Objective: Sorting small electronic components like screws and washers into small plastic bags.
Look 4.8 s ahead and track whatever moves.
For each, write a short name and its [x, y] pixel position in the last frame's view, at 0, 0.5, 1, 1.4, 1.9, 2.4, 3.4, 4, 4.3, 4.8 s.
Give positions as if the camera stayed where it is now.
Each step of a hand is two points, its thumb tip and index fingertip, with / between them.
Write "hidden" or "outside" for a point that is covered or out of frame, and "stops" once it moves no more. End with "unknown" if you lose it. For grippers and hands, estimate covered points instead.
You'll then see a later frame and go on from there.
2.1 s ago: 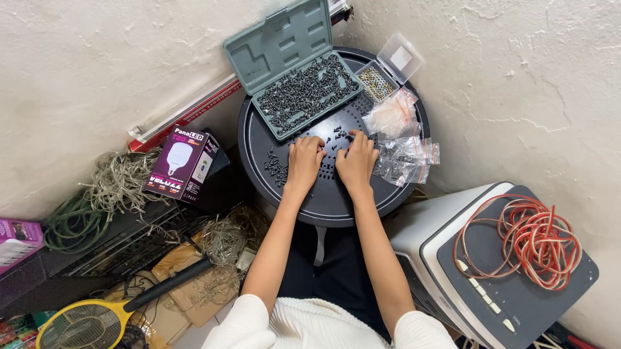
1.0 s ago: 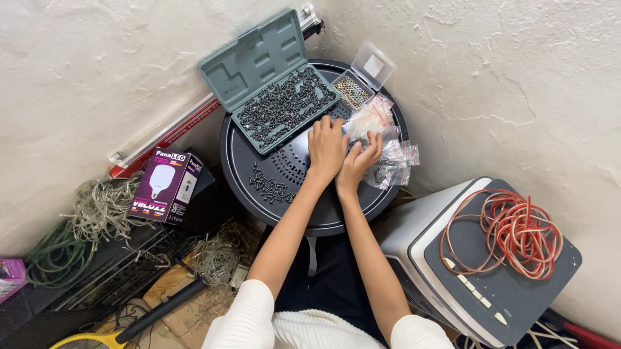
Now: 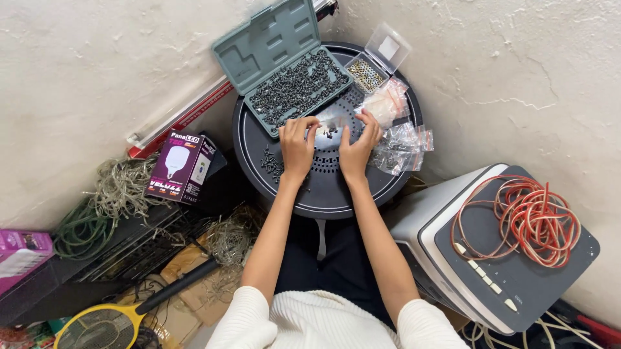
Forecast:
small clear zip bag: [330, 120] [319, 127] [319, 125] [319, 129] [320, 130] [317, 127] [330, 124] [325, 127] [323, 128] [315, 129]
left hand: [319, 123]/[319, 123] [312, 126]/[313, 128] [307, 123]/[304, 124] [309, 125]/[305, 124] [305, 122]/[300, 118] [301, 123]/[300, 117] [323, 128]/[326, 111] [331, 134]/[328, 110] [329, 135]/[326, 114] [322, 127]/[318, 110]
right hand: [347, 125]/[355, 115] [327, 128]/[331, 127] [330, 127]/[333, 126] [328, 130]/[332, 132] [333, 128]/[332, 136] [328, 133]/[328, 125] [332, 129]/[329, 127] [331, 129]/[323, 133] [329, 132]/[322, 132] [348, 129]/[346, 120]

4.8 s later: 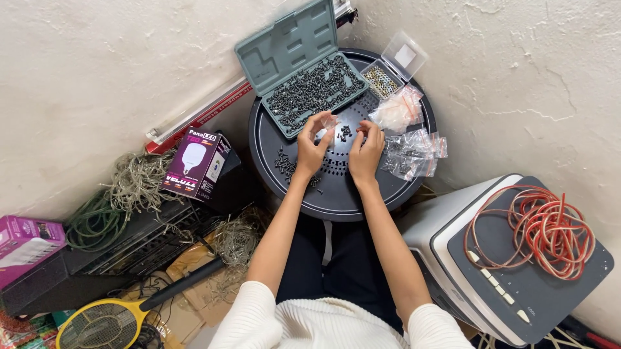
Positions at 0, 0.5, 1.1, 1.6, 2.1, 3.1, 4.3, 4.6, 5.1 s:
small clear zip bag: [327, 131] [332, 132] [334, 135] [335, 137] [336, 134] [336, 134] [339, 123] [349, 111] [327, 59]
left hand: [335, 129]/[331, 112] [318, 121]/[331, 110] [343, 143]/[344, 125] [344, 142]/[344, 124] [343, 139]/[341, 123] [345, 137]/[343, 123] [346, 127]/[345, 111] [357, 117]/[359, 99] [342, 66]/[339, 49]
right hand: [359, 132]/[358, 124] [339, 137]/[345, 118] [344, 145]/[333, 140] [346, 130]/[336, 137] [357, 129]/[348, 132] [349, 139]/[354, 129] [346, 141]/[351, 128] [351, 141]/[353, 131] [350, 145]/[350, 134]

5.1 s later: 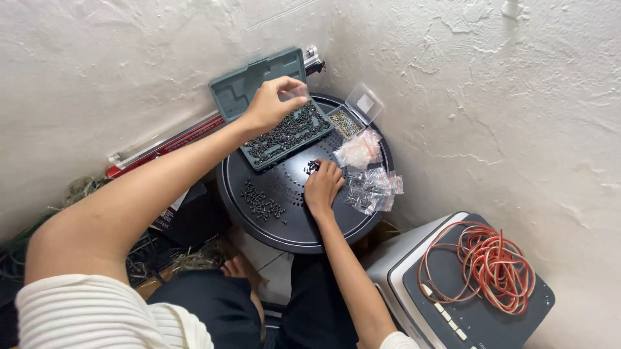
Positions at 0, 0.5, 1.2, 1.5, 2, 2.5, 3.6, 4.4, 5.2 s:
small clear zip bag: [295, 95] [301, 136] [310, 136] [321, 138] [316, 143] [299, 155] [310, 165] [296, 163] [299, 167]
left hand: [308, 101]/[306, 88] [302, 130]/[307, 127] [314, 130]/[317, 129] [327, 134]/[329, 133] [321, 149]/[324, 141] [303, 159]/[308, 146] [312, 172]/[315, 156] [290, 145]/[299, 147] [305, 169]/[306, 158]
right hand: [315, 174]/[316, 164] [316, 169]/[313, 165] [313, 165]/[311, 160] [310, 166]/[307, 162] [311, 172]/[307, 163] [310, 174]/[309, 168] [317, 156]/[320, 158] [315, 171]/[311, 169] [315, 162]/[316, 161]

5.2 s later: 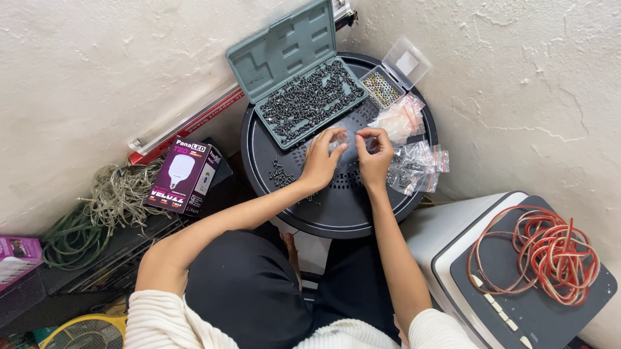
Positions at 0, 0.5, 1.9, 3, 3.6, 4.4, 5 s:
small clear zip bag: [339, 142] [331, 138] [348, 135] [337, 122] [343, 136] [347, 116] [343, 118]
left hand: [345, 144]/[345, 131] [328, 122]/[337, 120] [354, 120]/[364, 119] [335, 106]/[348, 102] [342, 119]/[354, 123] [344, 96]/[363, 102] [339, 98]/[357, 102]
right hand: [357, 136]/[359, 135] [361, 136]/[359, 133] [366, 111]/[382, 111] [339, 142]/[344, 140] [363, 120]/[359, 120] [354, 126]/[354, 123] [336, 142]/[338, 138]

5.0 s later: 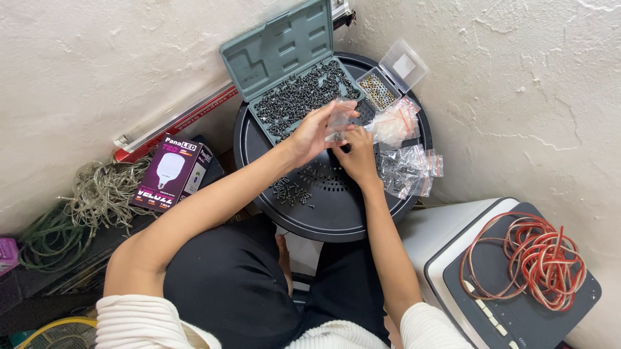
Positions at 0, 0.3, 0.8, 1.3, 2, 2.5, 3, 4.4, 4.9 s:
small clear zip bag: [340, 119] [332, 140] [332, 143] [336, 132] [343, 131] [342, 130] [340, 131] [338, 141] [335, 135]
left hand: [336, 99]/[354, 104] [339, 126]/[347, 128] [337, 131]/[344, 133] [335, 112]/[348, 113] [339, 110]/[354, 111] [339, 110]/[353, 109] [338, 111]/[351, 109] [344, 127]/[345, 127] [340, 118]/[342, 119]
right hand: [331, 143]/[334, 139] [356, 126]/[365, 121] [356, 124]/[358, 120] [347, 132]/[348, 126] [338, 147]/[342, 144] [339, 147]/[343, 141] [338, 147]/[342, 138] [362, 125]/[355, 121] [339, 146]/[343, 145]

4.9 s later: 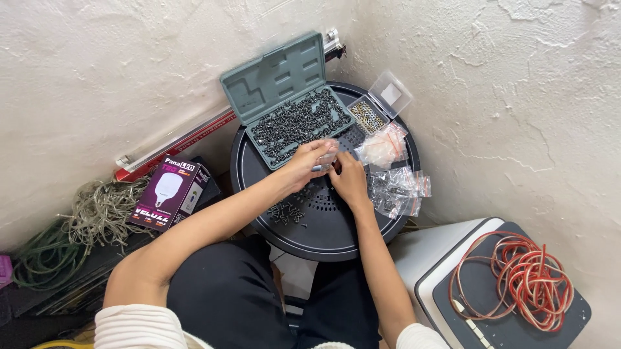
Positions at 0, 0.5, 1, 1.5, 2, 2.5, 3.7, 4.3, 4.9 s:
left hand: [330, 141]/[332, 142] [328, 142]/[332, 143] [328, 142]/[332, 143] [328, 143]/[332, 145] [328, 143]/[332, 145] [334, 154]/[331, 153] [329, 143]/[330, 143] [330, 145]/[329, 141] [332, 148]/[330, 141]
right hand: [330, 168]/[334, 167] [327, 170]/[332, 163] [329, 172]/[332, 170] [331, 168]/[331, 163] [335, 159]/[337, 162] [346, 147]/[343, 155] [333, 185]/[332, 175] [340, 155]/[340, 152] [347, 145]/[342, 139]

